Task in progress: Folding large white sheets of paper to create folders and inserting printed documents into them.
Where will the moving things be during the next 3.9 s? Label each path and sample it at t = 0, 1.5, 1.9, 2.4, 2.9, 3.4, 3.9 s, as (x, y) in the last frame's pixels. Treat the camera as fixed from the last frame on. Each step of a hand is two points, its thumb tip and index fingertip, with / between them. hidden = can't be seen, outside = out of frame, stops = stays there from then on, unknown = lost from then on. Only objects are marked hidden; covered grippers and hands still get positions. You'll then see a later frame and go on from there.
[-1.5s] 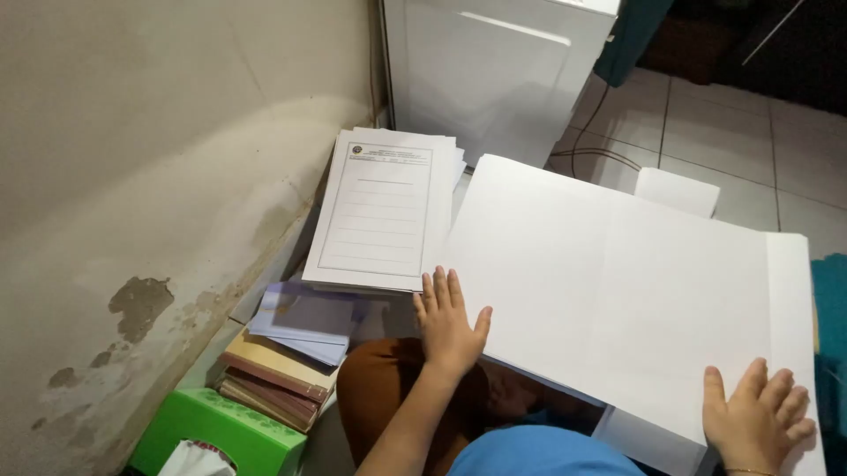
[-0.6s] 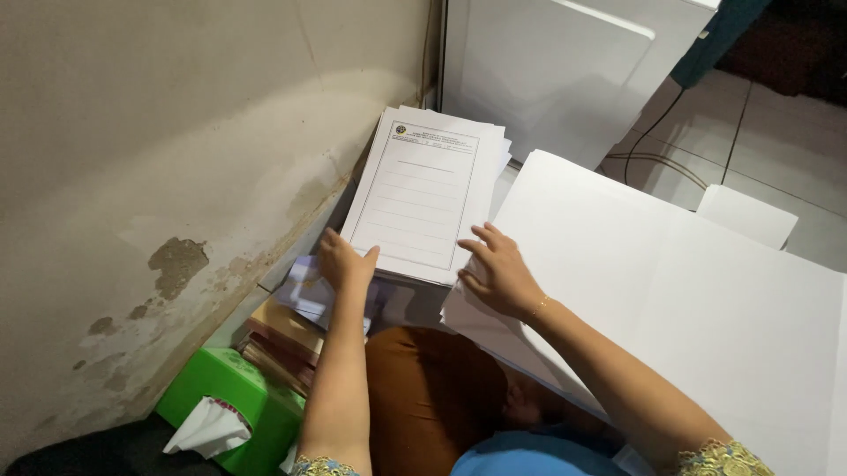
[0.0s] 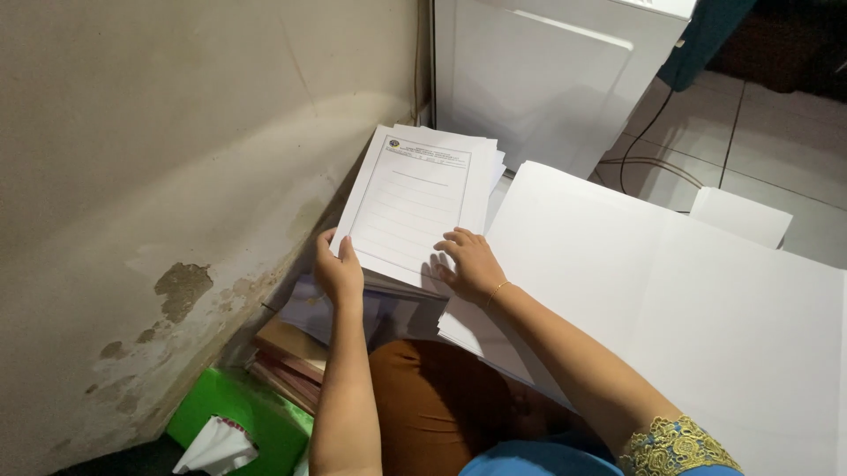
white paper folder with printed cover: (412, 212) (765, 365) (756, 367) (742, 330) (677, 320) (704, 339) (685, 325)
left hand: (346, 240)/(338, 234) (661, 448)/(637, 395) (679, 459)/(630, 393) (662, 403)/(633, 423) (604, 394)/(593, 423) (661, 423)/(630, 444) (741, 373)/(704, 311)
right hand: (440, 269)/(436, 250) outside outside outside outside outside outside/(846, 474)

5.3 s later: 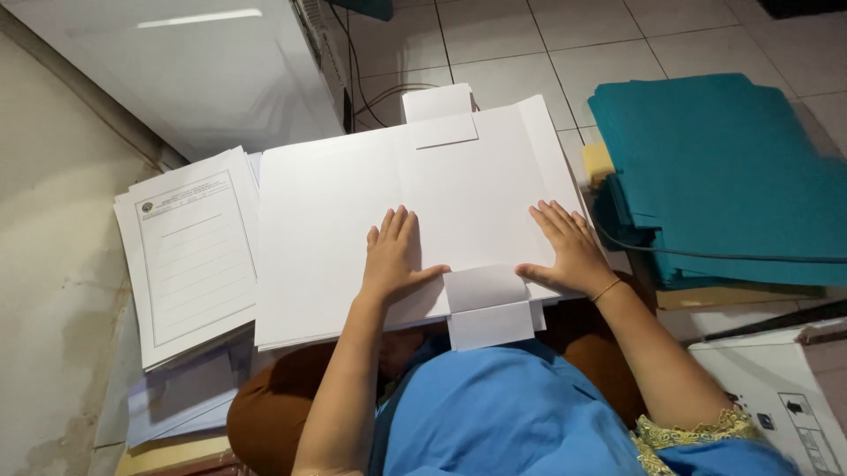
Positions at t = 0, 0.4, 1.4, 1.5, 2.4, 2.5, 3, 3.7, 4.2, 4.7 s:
left hand: (452, 269)/(414, 215) (471, 331)/(424, 243) (438, 280)/(420, 249) stops
right hand: (513, 273)/(529, 211) (511, 274)/(510, 238) (512, 208)/(536, 177) (505, 182)/(529, 154) (514, 209)/(534, 178) (520, 243)/(544, 211) (446, 310)/(446, 267) (513, 205)/(535, 175) (494, 131)/(512, 103) (511, 212)/(533, 181)

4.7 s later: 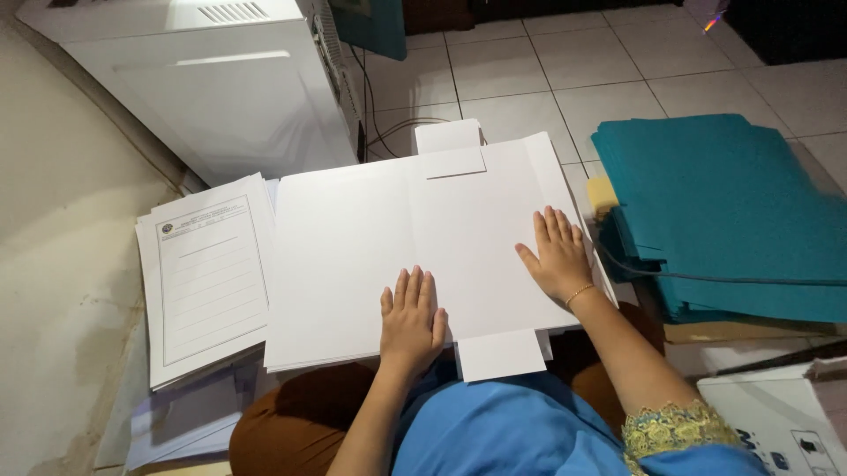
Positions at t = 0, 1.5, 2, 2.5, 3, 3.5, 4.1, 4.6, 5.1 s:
right hand: (516, 244)/(538, 216) (509, 224)/(532, 198) (499, 175)/(519, 149) (531, 262)/(548, 234) (453, 340)/(450, 299) (526, 296)/(544, 266) (501, 172)/(517, 147) (511, 220)/(529, 196) (497, 315)/(519, 278)

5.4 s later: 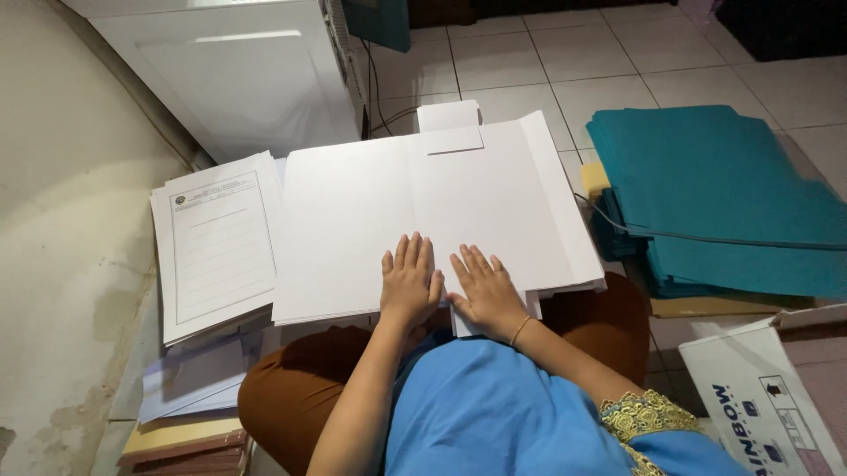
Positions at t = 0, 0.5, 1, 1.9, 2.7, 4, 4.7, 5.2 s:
left hand: (438, 273)/(426, 242) (447, 267)/(423, 239) (454, 182)/(423, 157) (481, 145)/(456, 119) (446, 180)/(412, 158) (445, 154)/(405, 142) (438, 156)/(408, 135) (452, 269)/(413, 238)
right hand: (446, 296)/(451, 257) (493, 302)/(526, 250) (497, 307)/(532, 252) (494, 316)/(527, 261) (491, 308)/(526, 253) (491, 318)/(523, 265) (486, 314)/(519, 262) (483, 316)/(517, 258)

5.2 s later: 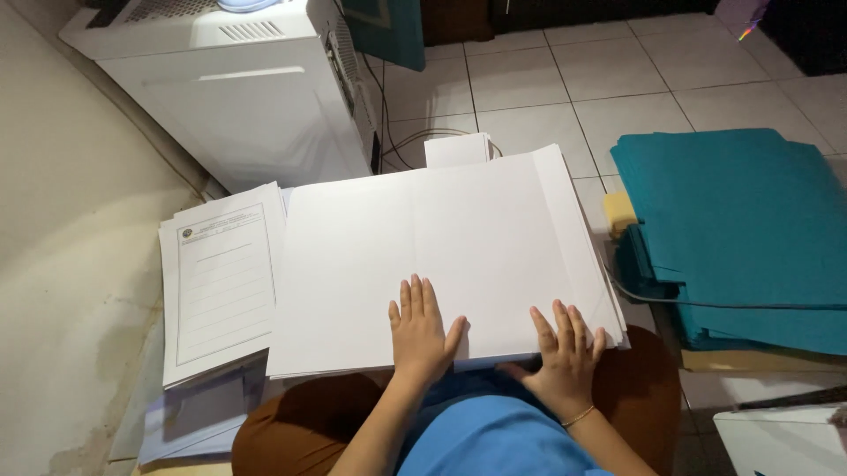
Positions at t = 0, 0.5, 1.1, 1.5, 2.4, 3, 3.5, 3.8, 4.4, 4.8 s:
left hand: (463, 318)/(423, 282) (465, 326)/(427, 290) (456, 184)/(409, 177) (509, 196)/(499, 164) (460, 313)/(421, 278) (466, 294)/(426, 260) (460, 187)/(420, 171) (520, 186)/(492, 158) (448, 225)/(416, 200) (462, 314)/(424, 279)

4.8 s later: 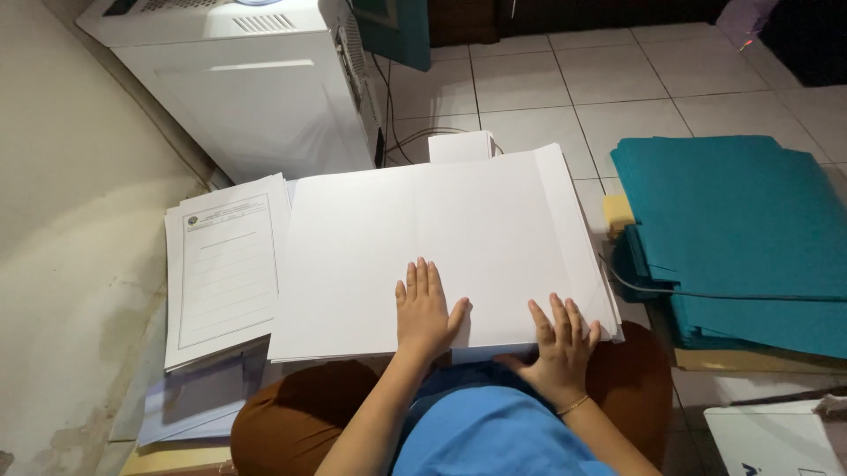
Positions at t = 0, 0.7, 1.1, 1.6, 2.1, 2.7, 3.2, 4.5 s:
left hand: (465, 299)/(428, 265) (467, 252)/(430, 220) (497, 184)/(457, 156) (460, 180)/(434, 154) (463, 266)/(428, 235) (342, 330)/(299, 310) (447, 333)/(431, 297) (418, 314)/(382, 285)
right hand: (491, 361)/(530, 303) (495, 363)/(535, 304) (496, 364)/(534, 311) (497, 359)/(535, 308) (492, 359)/(531, 299) (537, 322)/(564, 292) (456, 334)/(449, 303) (518, 304)/(548, 279)

